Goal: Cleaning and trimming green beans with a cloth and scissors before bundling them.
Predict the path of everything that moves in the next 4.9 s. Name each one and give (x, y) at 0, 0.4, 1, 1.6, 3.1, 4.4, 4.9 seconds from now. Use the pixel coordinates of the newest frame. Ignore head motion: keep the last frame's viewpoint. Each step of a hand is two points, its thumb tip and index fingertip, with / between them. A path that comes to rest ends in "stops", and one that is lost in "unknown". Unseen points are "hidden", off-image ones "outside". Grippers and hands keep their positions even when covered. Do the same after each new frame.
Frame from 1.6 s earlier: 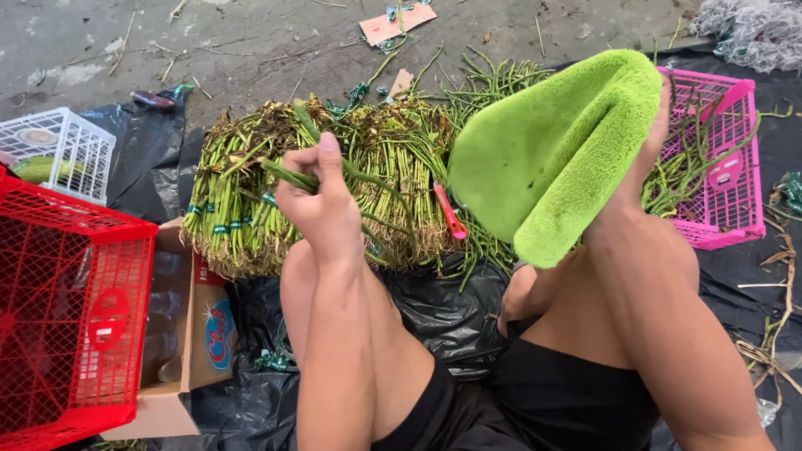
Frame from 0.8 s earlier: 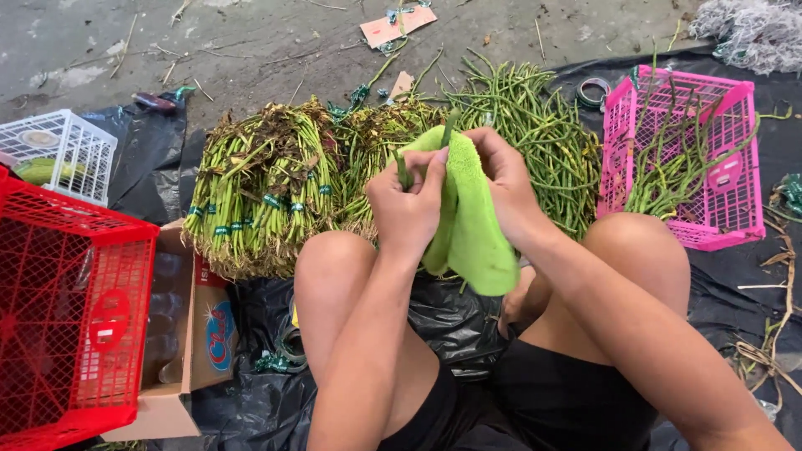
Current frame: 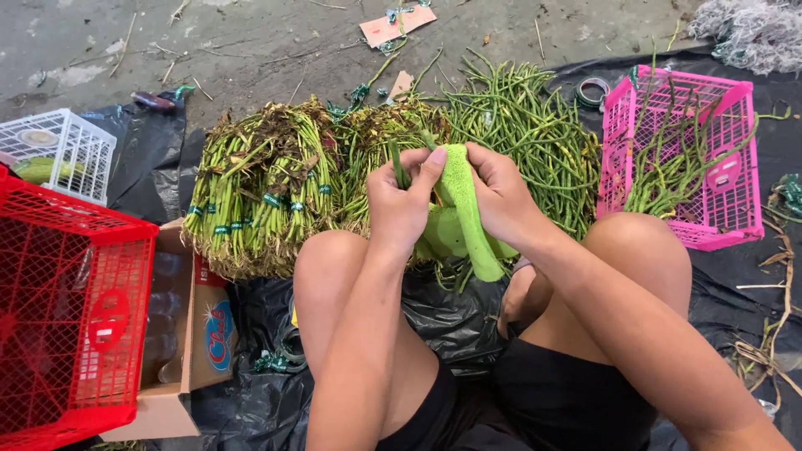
green microfiber cloth: (461, 210) (451, 215) (456, 219) (456, 223) (465, 216) (477, 221) (502, 212)
small bunch of long beans: (400, 173) (375, 167) (384, 175) (391, 177) (422, 179) (407, 185) (368, 175)
long green bean: (432, 145) (421, 158) (410, 148) (394, 161) (378, 186) (428, 185) (425, 172)
left hand: (440, 154)/(442, 160) (413, 139)/(420, 146) (426, 159)/(427, 176) (433, 156)/(426, 178) (427, 178)/(439, 176) (434, 193)/(432, 194) (397, 177)/(394, 182)
right hand: (452, 158)/(438, 180) (450, 179)/(444, 195) (460, 186)/(451, 197) (457, 193)/(459, 198) (462, 187)/(470, 190) (472, 190)/(476, 194) (500, 173)/(500, 184)

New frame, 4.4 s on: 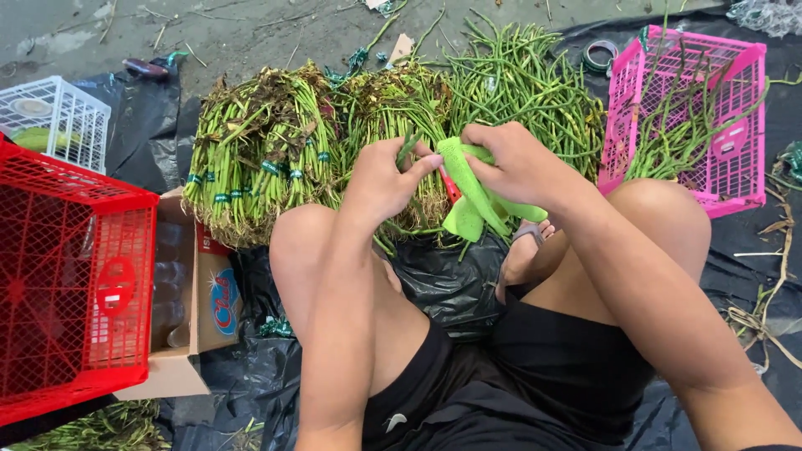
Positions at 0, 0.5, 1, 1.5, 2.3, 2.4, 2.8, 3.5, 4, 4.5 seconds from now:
green microfiber cloth: (476, 190) (502, 180) (487, 188) (500, 179) (495, 178) (498, 177) (484, 191) (498, 181) (486, 185) (507, 153)
small bunch of long beans: (405, 153) (364, 143) (410, 156) (360, 142) (372, 143) (375, 146) (419, 161) (384, 152) (411, 160) (382, 148)
long green bean: (426, 153) (423, 139) (441, 159) (420, 137) (421, 139) (424, 141) (442, 163) (430, 145) (444, 160) (442, 123)
left hand: (432, 161)/(430, 162) (394, 144)/(391, 150) (442, 169)/(437, 165) (392, 143)/(388, 146) (397, 145)/(399, 144) (400, 147)/(399, 146) (443, 166)/(441, 161) (400, 163)/(403, 162) (433, 171)/(436, 164) (411, 152)/(411, 143)
right hand: (471, 158)/(475, 162) (500, 140)/(500, 152) (483, 159)/(486, 165) (496, 146)/(497, 150) (491, 148)/(496, 152) (496, 147)/(490, 148) (486, 166)/(465, 154) (503, 150)/(493, 146) (494, 154)/(475, 148) (520, 118)/(511, 119)

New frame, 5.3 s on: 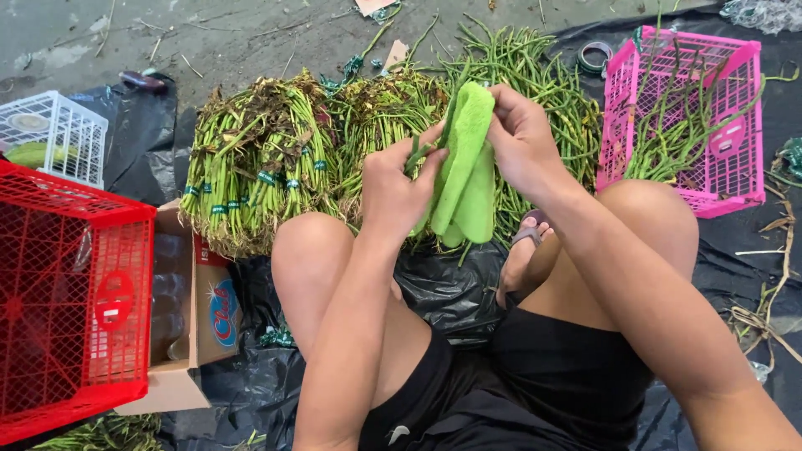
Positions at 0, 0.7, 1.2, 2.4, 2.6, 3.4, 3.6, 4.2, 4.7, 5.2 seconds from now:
green microfiber cloth: (464, 165) (463, 192) (453, 198) (459, 213) (453, 209) (448, 205) (457, 199) (455, 201) (463, 208) (496, 216)
small bunch of long beans: (414, 158) (396, 153) (380, 151) (341, 151) (359, 150) (325, 147) (345, 150) (346, 137) (342, 182) (289, 179)
long green bean: (449, 123) (442, 122) (413, 136) (397, 139) (406, 139) (379, 131) (363, 126) (355, 99) (341, 124) (313, 137)
left hand: (439, 159)/(440, 125) (430, 143)/(434, 134) (424, 137)/(425, 140) (370, 112)/(381, 123) (400, 125)/(400, 135) (357, 109)/(366, 115) (384, 117)/(388, 128) (382, 111)/(396, 120) (313, 105)/(323, 103) (230, 117)/(238, 109)
right hand: (475, 114)/(465, 110) (466, 140)/(448, 130) (445, 165)/(434, 155) (437, 178)/(445, 195) (434, 171)/(443, 192) (437, 180)/(440, 189) (444, 167)/(446, 178) (448, 178)/(444, 180) (453, 189)/(455, 191) (492, 199)/(490, 196)

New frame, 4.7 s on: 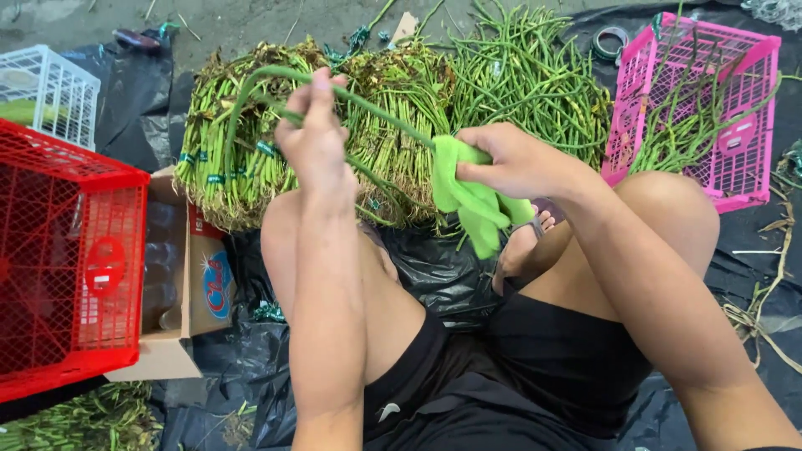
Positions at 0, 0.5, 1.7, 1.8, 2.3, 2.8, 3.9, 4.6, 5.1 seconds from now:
green microfiber cloth: (474, 194) (507, 205) (512, 181) (515, 190) (522, 190) (498, 211) (477, 231) (496, 240) (498, 234)
small bunch of long beans: (348, 160) (292, 154) (430, 159) (444, 166) (457, 189) (421, 177) (413, 158) (406, 167) (333, 140)
long green bean: (351, 98) (320, 110) (470, 83) (487, 83) (457, 132) (437, 152) (389, 137) (368, 121) hidden
left hand: (321, 74)/(332, 73) (231, 82)/(240, 75) (462, 159)/(463, 140) (468, 175)/(473, 155) (476, 204)/(477, 197) (414, 116)/(442, 107) (387, 111)/(424, 130) (374, 100)/(412, 120) (292, 97)/(335, 108)
right hand: (464, 174)/(466, 176) (505, 187)/(502, 183) (531, 94)/(488, 107) (507, 107)/(487, 122) (487, 139)/(488, 139) (466, 168)/(462, 182) (425, 199)/(429, 184) (455, 225)/(473, 208) (471, 219)/(481, 215)

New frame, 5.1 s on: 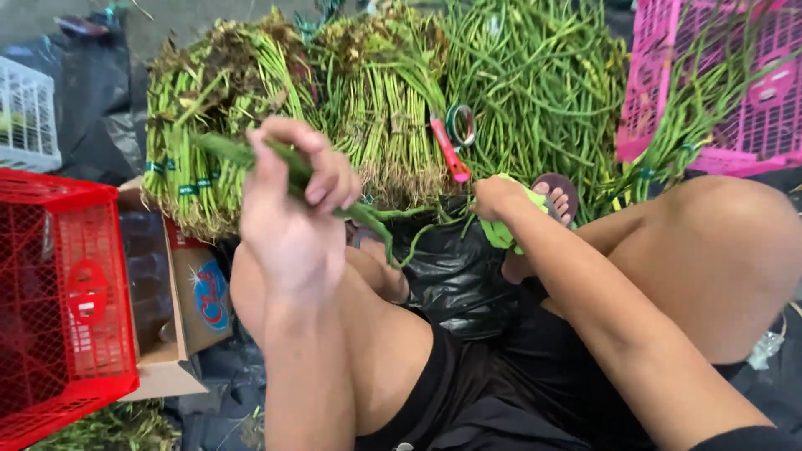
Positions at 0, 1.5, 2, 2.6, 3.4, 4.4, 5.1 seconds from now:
green microfiber cloth: (509, 223) (515, 207) (585, 170) (541, 232) (511, 238) (497, 221) (457, 251)
small bunch of long beans: (313, 188) (341, 214) (390, 224) (434, 223) (423, 225) (415, 196) (415, 202)
long green bean: hidden (504, 150) (518, 132) (488, 155) (463, 160) (407, 151) (416, 143)
left hand: (253, 140)/(311, 147) (317, 186)/(371, 198) (463, 219)/(438, 213) (484, 219)/(486, 189) (474, 207)/(474, 177) (449, 177)/(458, 206) (435, 201)/(427, 241)
right hand: (478, 209)/(489, 202) (500, 153)/(499, 147) (525, 121)/(521, 123) (517, 153)/(493, 139) (494, 161)/(470, 138) (481, 170)/(501, 150) (447, 176)/(431, 146)

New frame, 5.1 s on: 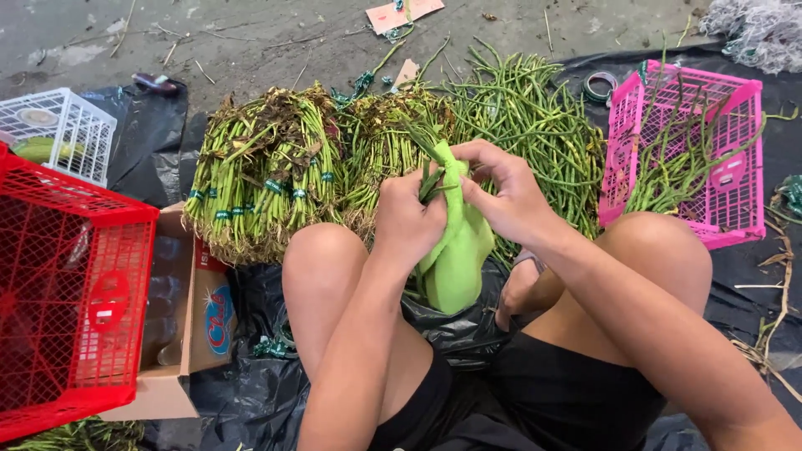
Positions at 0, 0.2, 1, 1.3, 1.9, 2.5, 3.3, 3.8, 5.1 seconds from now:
green microfiber cloth: (456, 238) (462, 236) (472, 229) (475, 246) (462, 240) (462, 236) (465, 240) (474, 224) (480, 220)
small bunch of long beans: (429, 185) (430, 189) (401, 181) (393, 181) (352, 198) (377, 183) (360, 175) (383, 174) (375, 177)
long green bean: (431, 148) (432, 151) (450, 146) (439, 166) (387, 164) (377, 144) (402, 162) (426, 167) (429, 175)
left hand: (443, 187)/(435, 213) (435, 197)/(426, 218) (444, 160)/(452, 156) (436, 156)/(439, 164) (324, 129)/(346, 129) (417, 155)/(415, 175) (392, 146)/(394, 158) (420, 147)/(424, 164) (415, 162)/(412, 176)
right hand: (451, 178)/(441, 156) (452, 178)/(438, 164) (475, 163)/(459, 171) (452, 178)/(442, 190) (447, 193)/(446, 209) (442, 191)/(442, 201) (453, 192)/(453, 198) (461, 180)/(462, 182) (470, 174)/(470, 175)

